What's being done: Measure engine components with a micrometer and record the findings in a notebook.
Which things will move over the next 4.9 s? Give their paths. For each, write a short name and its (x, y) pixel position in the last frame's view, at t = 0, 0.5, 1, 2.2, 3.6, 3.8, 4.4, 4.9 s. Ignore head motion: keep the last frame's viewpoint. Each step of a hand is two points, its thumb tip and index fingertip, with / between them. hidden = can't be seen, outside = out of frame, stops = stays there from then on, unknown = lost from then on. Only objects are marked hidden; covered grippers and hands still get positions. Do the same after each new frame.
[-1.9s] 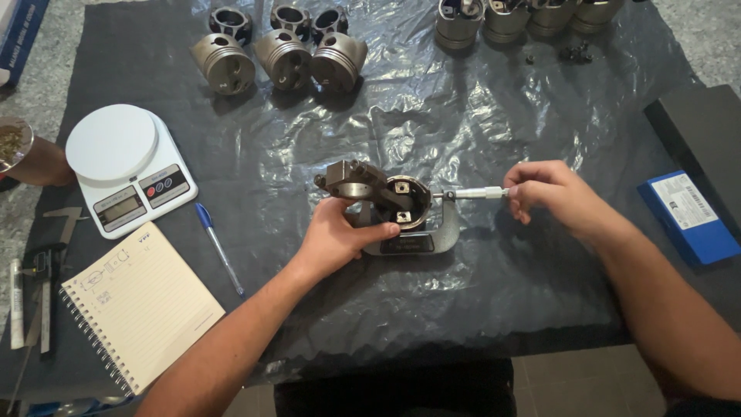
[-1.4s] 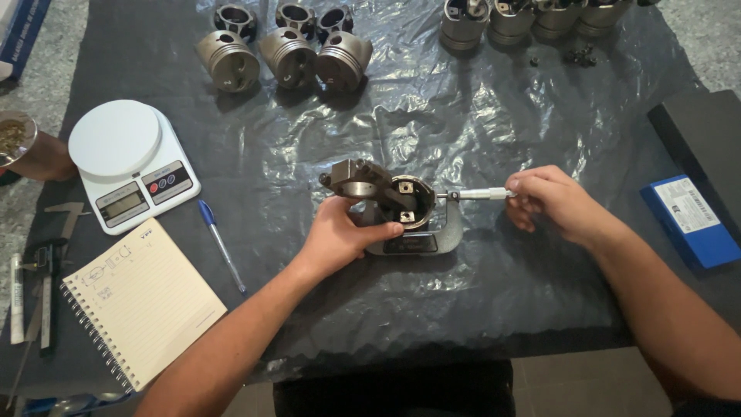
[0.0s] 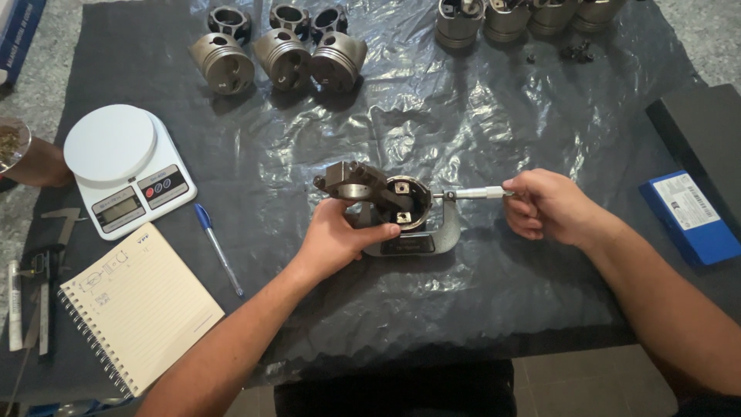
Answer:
right hand: (504, 184)/(529, 212) (502, 185)/(520, 215) (506, 205)/(503, 192) (502, 183)/(506, 208) (504, 188)/(504, 206) (505, 185)/(503, 209) (502, 184)/(511, 211) (500, 184)/(512, 212)

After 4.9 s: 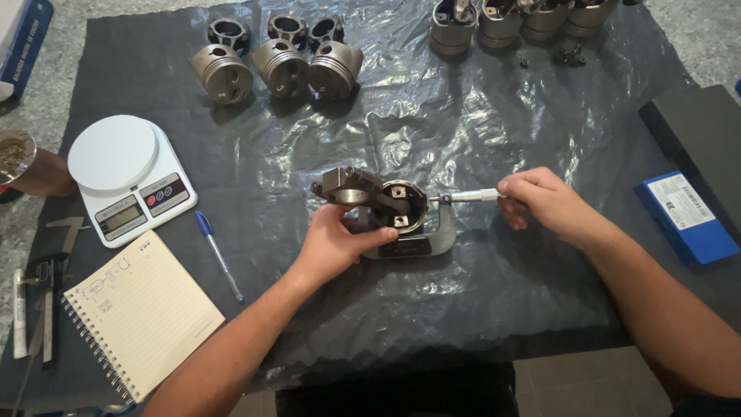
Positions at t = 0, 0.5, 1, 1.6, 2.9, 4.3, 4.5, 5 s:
outside micrometer: (445, 231) (445, 232) (436, 264) (430, 267) (411, 284) stops
blue ballpoint pen: (218, 255) (218, 255) (218, 255) (218, 255) (218, 255) (147, 255) stops
left hand: (398, 235)/(379, 211) (400, 236)/(372, 216) (378, 254)/(358, 248) (361, 255)/(354, 244) (77, 368)/(70, 349) (102, 354)/(106, 336) stops
right hand: (497, 185)/(509, 213) (498, 200)/(506, 225) (489, 226)/(507, 253) (479, 242)/(501, 247) (251, 270)/(260, 273) (118, 321)/(105, 312) (119, 320)/(108, 311) (119, 322)/(111, 311)

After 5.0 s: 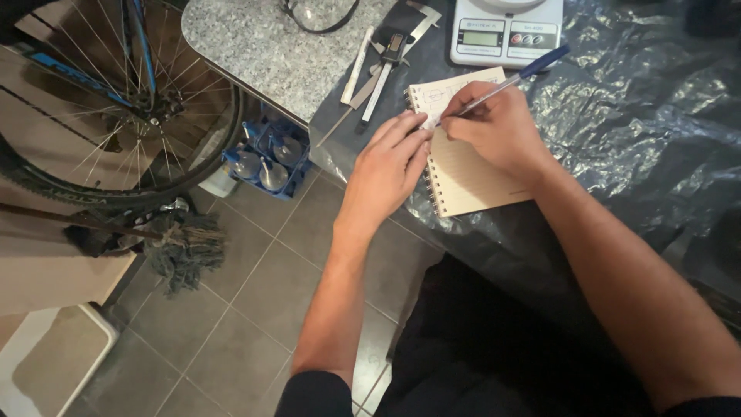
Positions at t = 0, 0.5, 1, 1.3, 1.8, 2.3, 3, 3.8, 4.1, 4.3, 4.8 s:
blue ballpoint pen: (505, 85) (503, 84) (501, 85) (504, 82) (502, 84) (504, 81) (506, 79) (506, 78) (507, 76) (506, 78) (521, 64)
right hand: (447, 127)/(446, 113) (450, 126)/(448, 115) (449, 126)/(447, 112) (451, 123)/(448, 114) (451, 124)/(448, 113) (450, 124)/(448, 113) (450, 126)/(449, 114) (450, 123)/(450, 112) (453, 119)/(452, 107) (452, 121)/(451, 109) (462, 111)/(460, 92)

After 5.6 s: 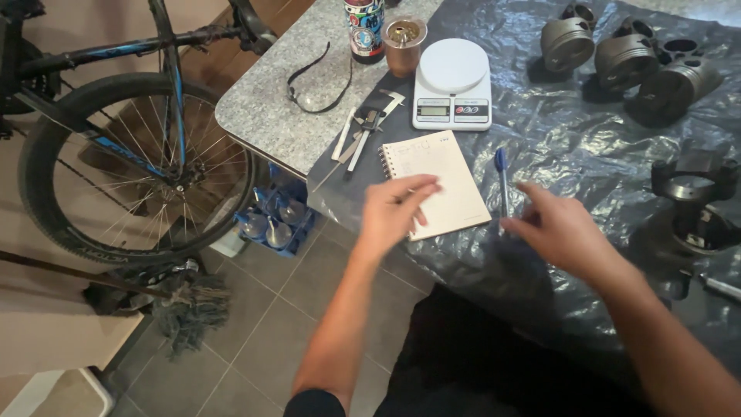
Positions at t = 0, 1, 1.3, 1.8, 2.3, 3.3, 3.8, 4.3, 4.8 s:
piston with connecting rod: (700, 206) (700, 206) (700, 206) (691, 216) stops
outside micrometer: (692, 308) (661, 311) (647, 301) (643, 299) (658, 309) (673, 278) (680, 272) (675, 273) (673, 275)
left hand: (430, 189)/(438, 181) (647, 275)/(636, 247) (648, 237)/(628, 208) (685, 258)/(715, 188) (663, 234)/(671, 184) (639, 215)/(630, 220) (645, 213)/(631, 204) (640, 211)/(631, 204) (640, 209)/(629, 204)
right hand: (503, 224)/(515, 184) outside outside/(726, 268) (739, 288)/(716, 261) (732, 278)/(717, 256) outside outside outside outside

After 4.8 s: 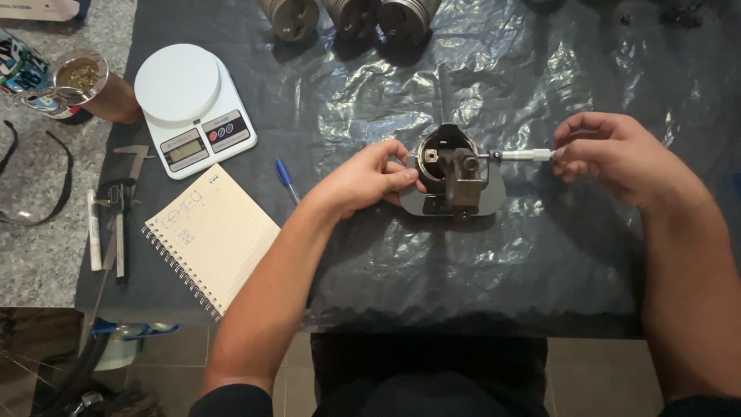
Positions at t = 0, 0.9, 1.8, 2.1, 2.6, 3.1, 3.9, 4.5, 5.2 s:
left hand: (417, 172)/(408, 169) (417, 170)/(409, 167) (416, 171)/(410, 167) (414, 171)/(406, 166) (413, 173)/(405, 166) (413, 172)/(402, 165) (416, 171)/(406, 165) (421, 153)/(411, 169) (425, 152)/(414, 167)
right hand: (563, 156)/(557, 146) (562, 155)/(543, 136) (562, 155)/(551, 169) (554, 149)/(554, 172) (552, 147)/(568, 173) (558, 156)/(550, 158) stops

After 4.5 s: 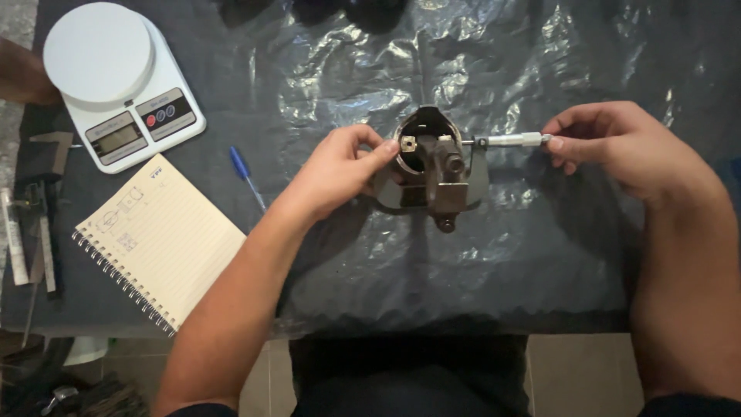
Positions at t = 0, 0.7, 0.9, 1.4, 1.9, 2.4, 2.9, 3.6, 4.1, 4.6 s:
left hand: (396, 143)/(385, 161) (401, 142)/(388, 160) (399, 141)/(388, 159) (397, 140)/(386, 156) (398, 141)/(386, 157) (398, 142)/(390, 150) (399, 144)/(402, 131) (397, 143)/(402, 130) (398, 141)/(410, 120) (398, 144)/(406, 121)
right hand: (548, 146)/(543, 143) (545, 141)/(539, 144) (547, 129)/(540, 156) (537, 148)/(532, 154) (537, 139)/(535, 153) (540, 121)/(546, 156) (540, 119)/(539, 150) (537, 142)/(530, 141) (542, 147)/(535, 146) (541, 147)/(535, 147)

